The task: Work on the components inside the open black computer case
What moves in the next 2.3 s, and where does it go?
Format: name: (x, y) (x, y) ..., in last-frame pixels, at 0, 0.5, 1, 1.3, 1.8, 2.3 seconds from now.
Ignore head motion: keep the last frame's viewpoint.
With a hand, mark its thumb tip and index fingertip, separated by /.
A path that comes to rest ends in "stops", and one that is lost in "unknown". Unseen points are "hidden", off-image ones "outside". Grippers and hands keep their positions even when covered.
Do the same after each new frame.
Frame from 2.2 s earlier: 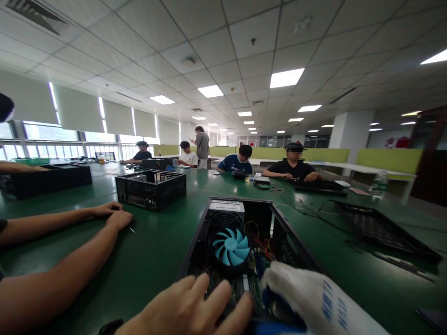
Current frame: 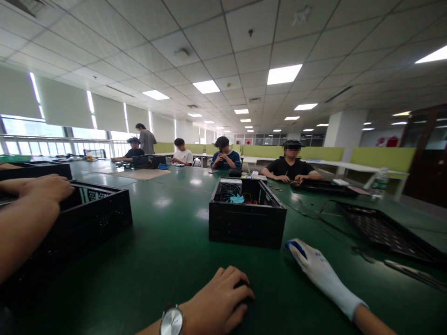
open black computer case: (247, 211) (247, 211) (247, 211) (247, 211) (251, 251) hidden
left hand: (245, 311)/(256, 299) (244, 310)/(257, 300) (243, 249)/(253, 238) (247, 207)/(240, 203) (263, 257)/(241, 258) unknown
right hand: (294, 256)/(290, 249) (296, 248)/(294, 241) (296, 242)/(296, 234) (299, 238)/(295, 236) (299, 238)/(294, 236) (296, 245)/(296, 233)

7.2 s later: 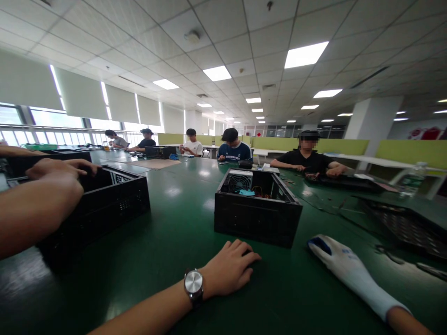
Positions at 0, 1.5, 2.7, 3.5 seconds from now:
open black computer case: (257, 206) (257, 206) (278, 322) (272, 312)
left hand: (252, 274)/(261, 260) (253, 243)/(265, 231) outside (235, 331)/(289, 285)
right hand: (317, 258)/(311, 245) (309, 246)/(310, 240) (330, 238)/(323, 235) (362, 280)/(351, 271)

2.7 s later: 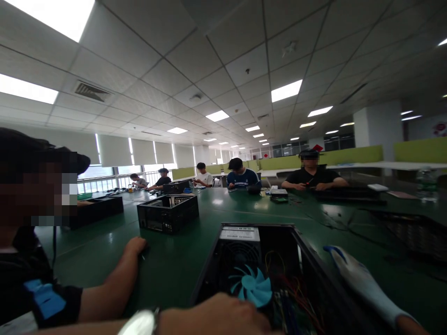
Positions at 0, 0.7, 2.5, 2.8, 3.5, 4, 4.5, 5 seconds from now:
open black computer case: (262, 293) (267, 300) (267, 300) (267, 300) (255, 261) (257, 224) stops
left hand: outside/(280, 325) (247, 326)/(285, 287) (246, 296)/(281, 288) (262, 317)/(280, 275) (236, 290)/(228, 269) (247, 265)/(256, 250) (249, 272)/(253, 271) (248, 273)/(255, 270)
right hand: (332, 251)/(331, 250) (360, 286)/(356, 282) unknown

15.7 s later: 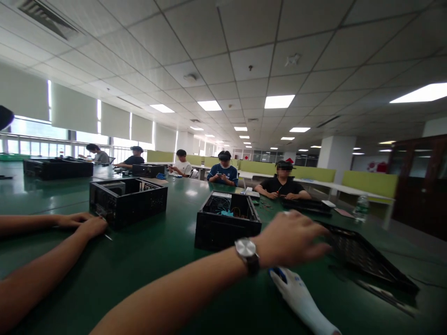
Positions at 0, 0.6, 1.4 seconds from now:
left hand: (300, 238)/(298, 222) (230, 223)/(226, 217) unknown
right hand: (274, 280)/(269, 270) (278, 269)/(280, 263) (283, 265)/(280, 255)

